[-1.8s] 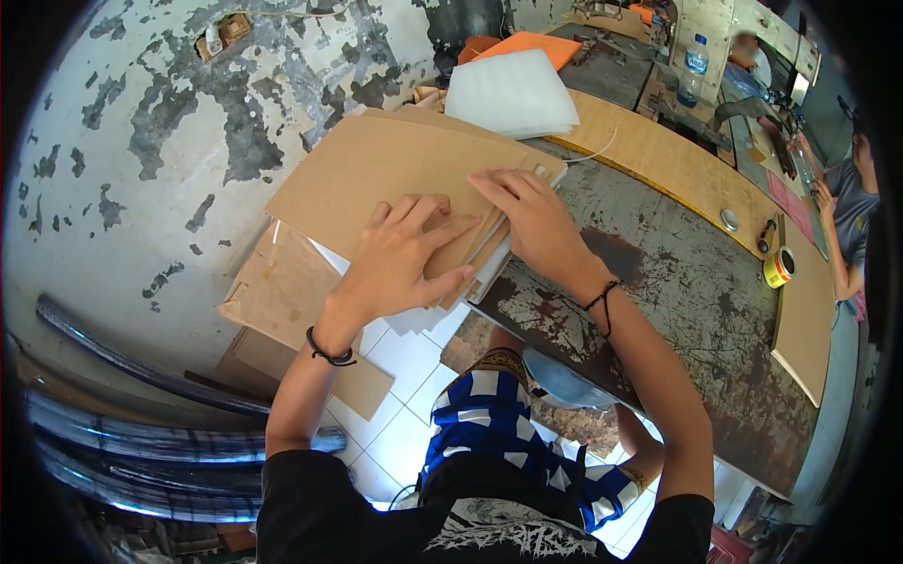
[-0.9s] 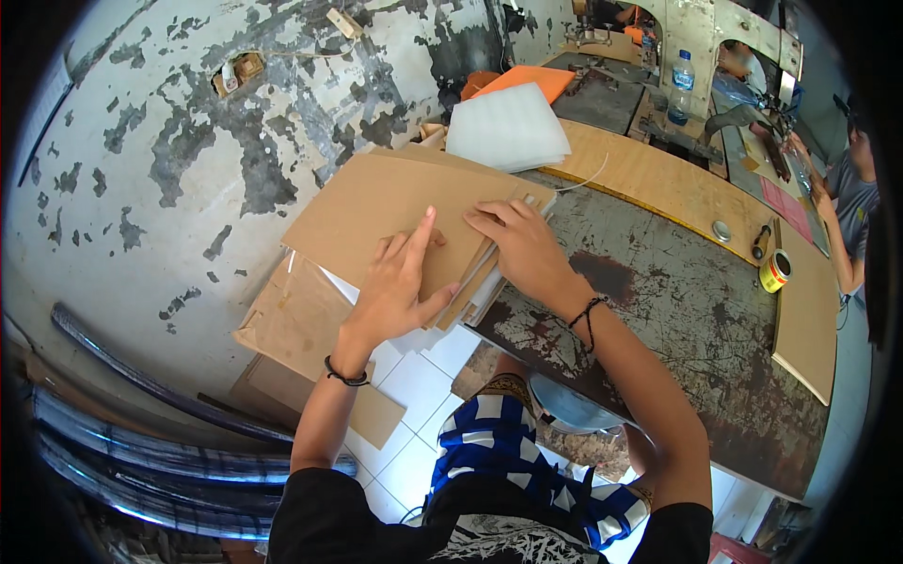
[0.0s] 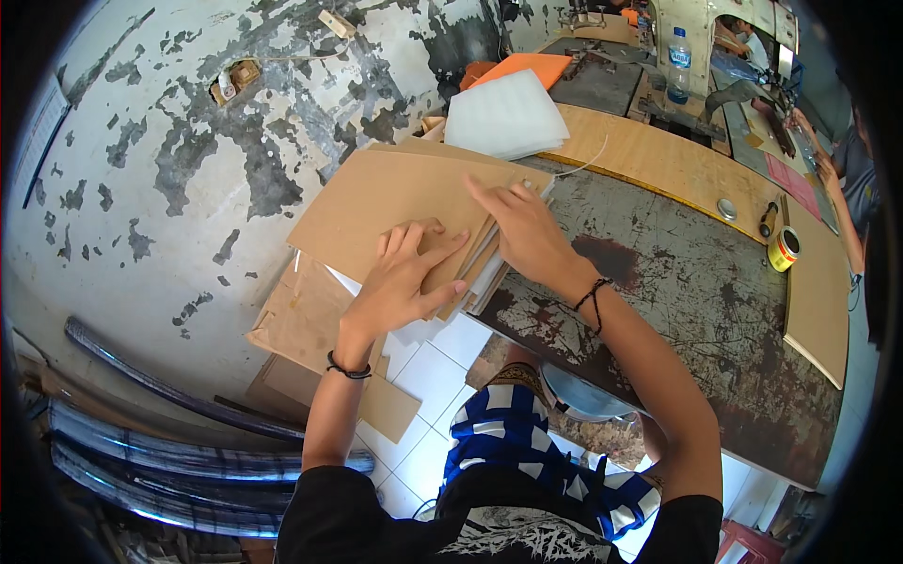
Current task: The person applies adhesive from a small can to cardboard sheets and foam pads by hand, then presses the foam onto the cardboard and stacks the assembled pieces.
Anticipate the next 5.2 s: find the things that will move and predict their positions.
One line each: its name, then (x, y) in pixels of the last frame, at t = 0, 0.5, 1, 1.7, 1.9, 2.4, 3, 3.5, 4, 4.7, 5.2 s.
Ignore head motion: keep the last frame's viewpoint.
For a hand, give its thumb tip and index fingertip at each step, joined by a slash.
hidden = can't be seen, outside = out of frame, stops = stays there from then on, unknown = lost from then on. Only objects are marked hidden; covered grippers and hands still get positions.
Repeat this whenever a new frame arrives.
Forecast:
stack of cardboard and foam sheets: (406, 213) (406, 213) (406, 213) (406, 213) (395, 225) (418, 226) (432, 224) (453, 218) (454, 215) (464, 201) (469, 199)
left hand: (462, 287)/(457, 231) (464, 289)/(456, 230) (465, 291)/(463, 235) (298, 244)/(287, 233) (291, 221)/(285, 218) (313, 206)/(317, 215) (327, 283)/(345, 259) (344, 255)/(363, 238) (422, 299)/(337, 251) (423, 283)/(347, 244) (426, 269)/(361, 228)
right hand: (505, 224)/(467, 194) (513, 228)/(467, 195) (511, 229)/(473, 204) (668, 279)/(668, 270) (652, 291)/(651, 276) (659, 282)/(655, 263) (482, 134)/(513, 149) (481, 136)/(518, 150) (479, 133)/(512, 160) (484, 122)/(518, 152) (481, 125)/(505, 144)

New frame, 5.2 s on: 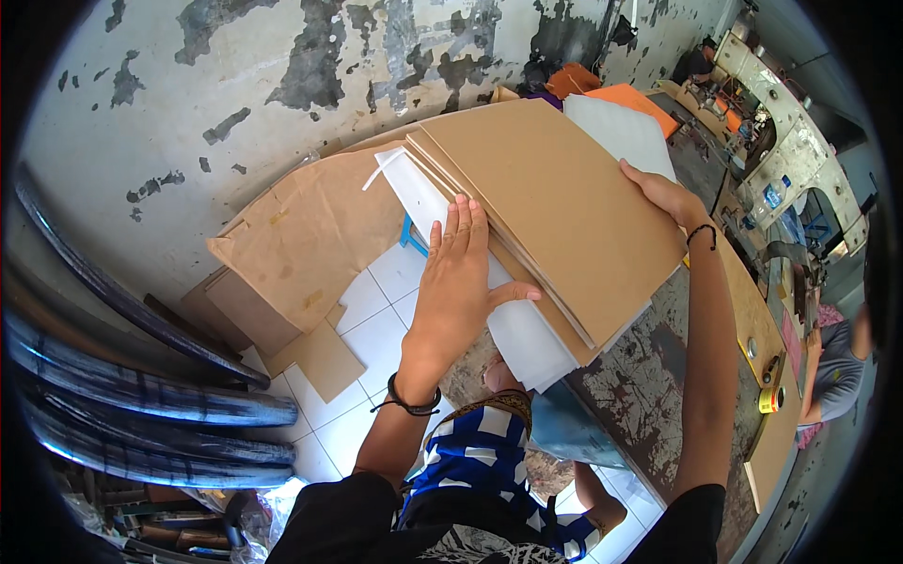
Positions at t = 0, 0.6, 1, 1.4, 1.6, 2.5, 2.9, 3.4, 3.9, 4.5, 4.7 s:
stack of cardboard and foam sheets: (557, 214) (548, 215) (549, 214) (553, 211) (556, 209) (553, 212) (564, 215) (557, 213) (547, 214) (534, 221) (539, 232)
left hand: (534, 296)/(467, 202) (530, 267)/(504, 192) (522, 266)/(497, 192) (531, 260)/(491, 187) (530, 261)/(506, 197) (513, 249)/(512, 221) (521, 266)/(531, 241) (528, 280)/(536, 261) (443, 123)/(422, 113) (496, 124)/(503, 107) (499, 131)/(517, 120)
right hand: (620, 158)/(616, 181) (606, 160)/(601, 164) (602, 164)/(607, 153) (603, 165)/(608, 155) (604, 165)/(608, 151) (601, 167)/(616, 152) (641, 203)/(648, 183) (628, 190)/(631, 171) (631, 200)/(627, 204) (619, 208)/(617, 215) (627, 210)/(625, 220)

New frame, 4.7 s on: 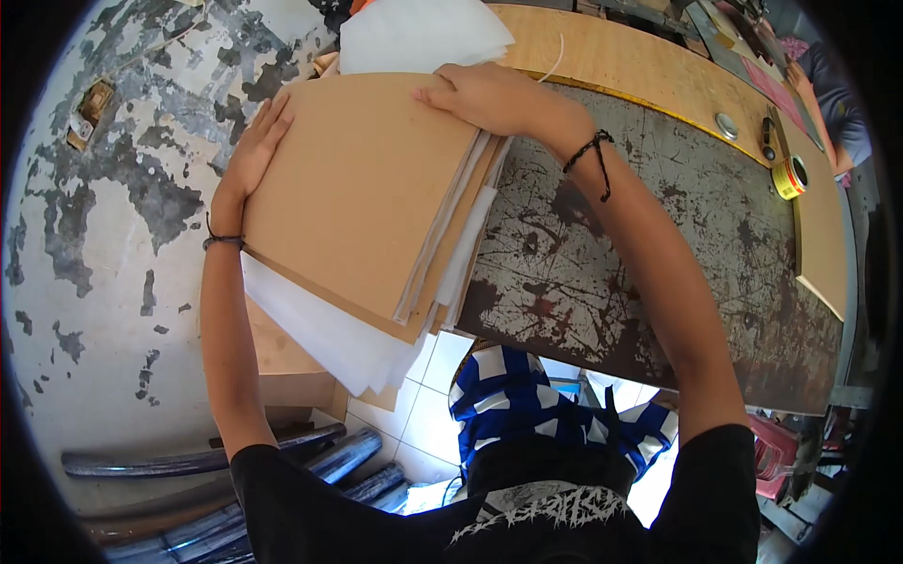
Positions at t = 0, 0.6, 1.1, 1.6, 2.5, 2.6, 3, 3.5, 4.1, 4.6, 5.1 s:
stack of cardboard and foam sheets: (363, 186) (357, 146) stops
brown cardboard sheet: (821, 219) (821, 219) (821, 219) (821, 219) (821, 219) (821, 219) (821, 219) (821, 219) (818, 215) (823, 220) (849, 223)
left hand: (282, 125)/(292, 99) (314, 45)/(303, 50) (710, 462)/(718, 454) (686, 447)/(684, 437) (692, 445)/(691, 440) (692, 445)/(690, 441) (768, 408)/(787, 394) (783, 307)/(793, 240) (781, 305)/(787, 237) (781, 307)/(787, 239) (789, 311)/(810, 257)
right hand: (418, 91)/(449, 93) (672, 144)/(669, 138) (846, 204)/(845, 205) (831, 224)/(840, 228) (830, 218)/(840, 222) (832, 221)/(840, 223) (830, 220)/(837, 218) (834, 235)/(833, 240) (837, 240)/(834, 236) (849, 238)/(846, 234) unknown

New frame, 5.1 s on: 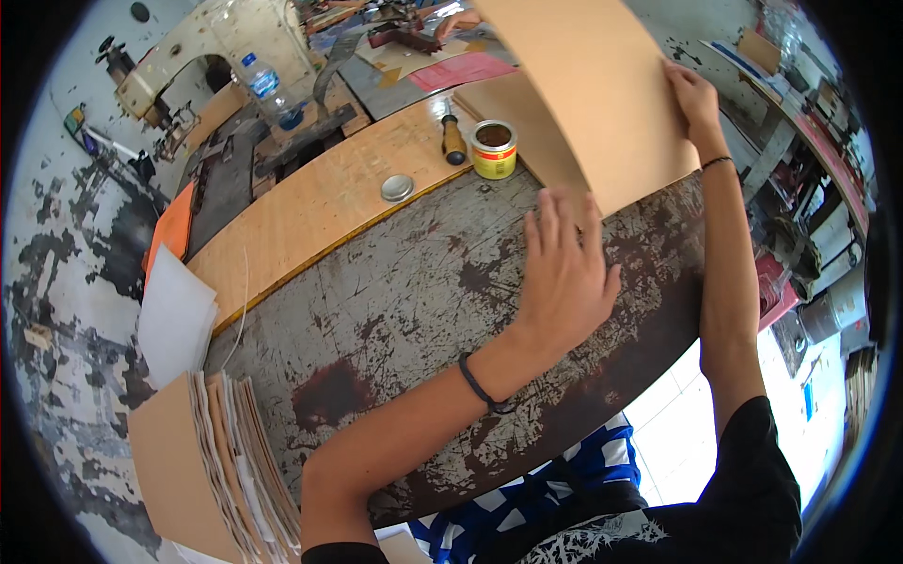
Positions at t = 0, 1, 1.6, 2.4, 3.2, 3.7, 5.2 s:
brown cardboard sheet: (607, 92) (461, 322) (469, 333) stops
small yellow adhesive can: (494, 149) (494, 149) (496, 147) (427, 286) (431, 319) (429, 313) (440, 297)
left hand: (613, 261)/(583, 195) (615, 448)/(616, 441) (624, 446)/(619, 443) (623, 457)/(618, 455) (627, 459)/(619, 459) (619, 466)/(623, 459) (618, 476)/(624, 466)
right hand: (664, 63)/(664, 66) (487, 213)/(481, 192) (486, 164)/(497, 101) (436, 326)/(394, 239) (452, 367)/(391, 253) (448, 368)/(390, 254) (445, 333)/(406, 233)

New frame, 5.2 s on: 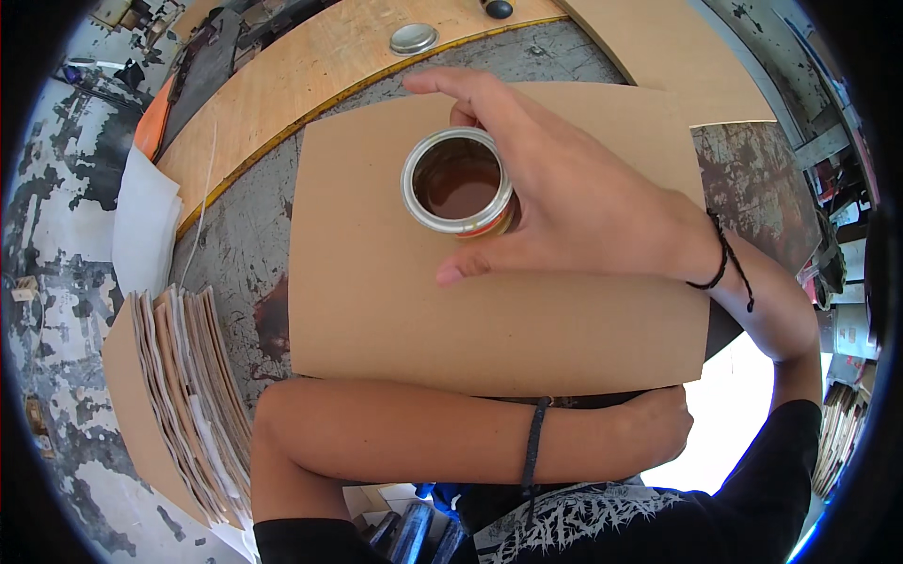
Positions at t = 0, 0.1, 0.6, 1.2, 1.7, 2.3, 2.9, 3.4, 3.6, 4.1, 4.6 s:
small yellow adhesive can: (460, 185) (457, 185) (456, 188) (460, 181) (450, 178) (501, 151) (496, 139) (488, 142) (486, 144) stops
left hand: (629, 442)/(637, 431) (633, 440)/(639, 429) (628, 440)/(637, 428) (635, 441)/(636, 434) (634, 434)/(638, 424) (630, 425)/(641, 412) (640, 415)/(642, 406) (636, 411)/(646, 398) (634, 414)/(645, 402) (633, 416)/(646, 403) (642, 409)/(640, 401)
right hand: (462, 240)/(415, 81) (463, 249)/(409, 83) (463, 248)/(434, 93) (482, 246)/(419, 75) (490, 238)/(481, 145) (485, 195)/(505, 147) (505, 175)/(494, 158) (505, 183)/(501, 166) (500, 182)/(493, 159) (499, 182)/(499, 158) (497, 185)/(492, 156)

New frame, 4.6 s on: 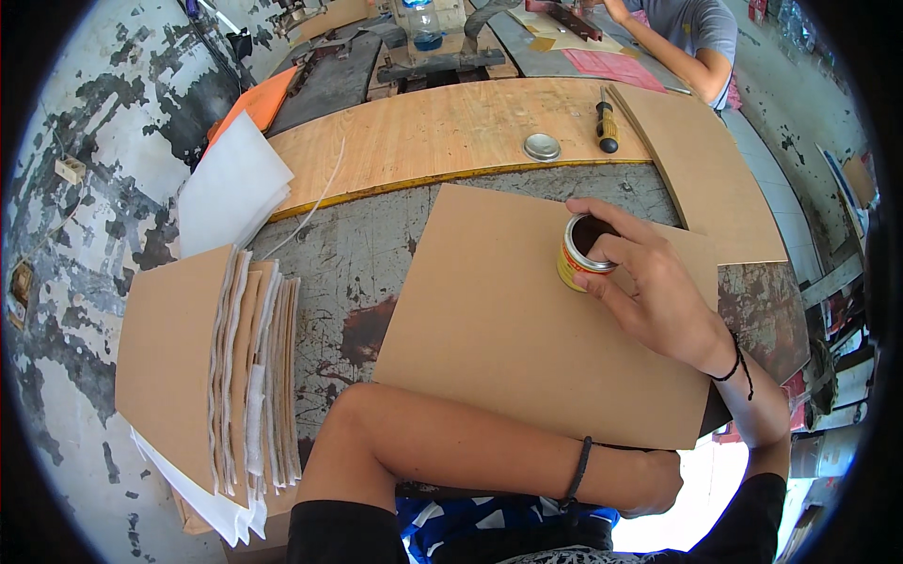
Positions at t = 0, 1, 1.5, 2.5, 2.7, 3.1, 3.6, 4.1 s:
small yellow adhesive can: (587, 251) (589, 248) (588, 250) (589, 282) (596, 293) (606, 306) (616, 244) (607, 261)
left hand: (633, 489)/(633, 481) (635, 490)/(634, 483) (625, 492)/(636, 484) (626, 497)/(632, 488) (633, 494)/(628, 491) (635, 505)/(631, 496) (667, 319)/(644, 265) (609, 300)/(597, 245)
right hand: (589, 280)/(591, 260) (577, 280)/(581, 255) (577, 281)/(584, 262) (596, 289)/(585, 290) (603, 306)/(593, 302) (604, 322)/(598, 318) (611, 242)/(601, 235) (609, 263)/(599, 254)

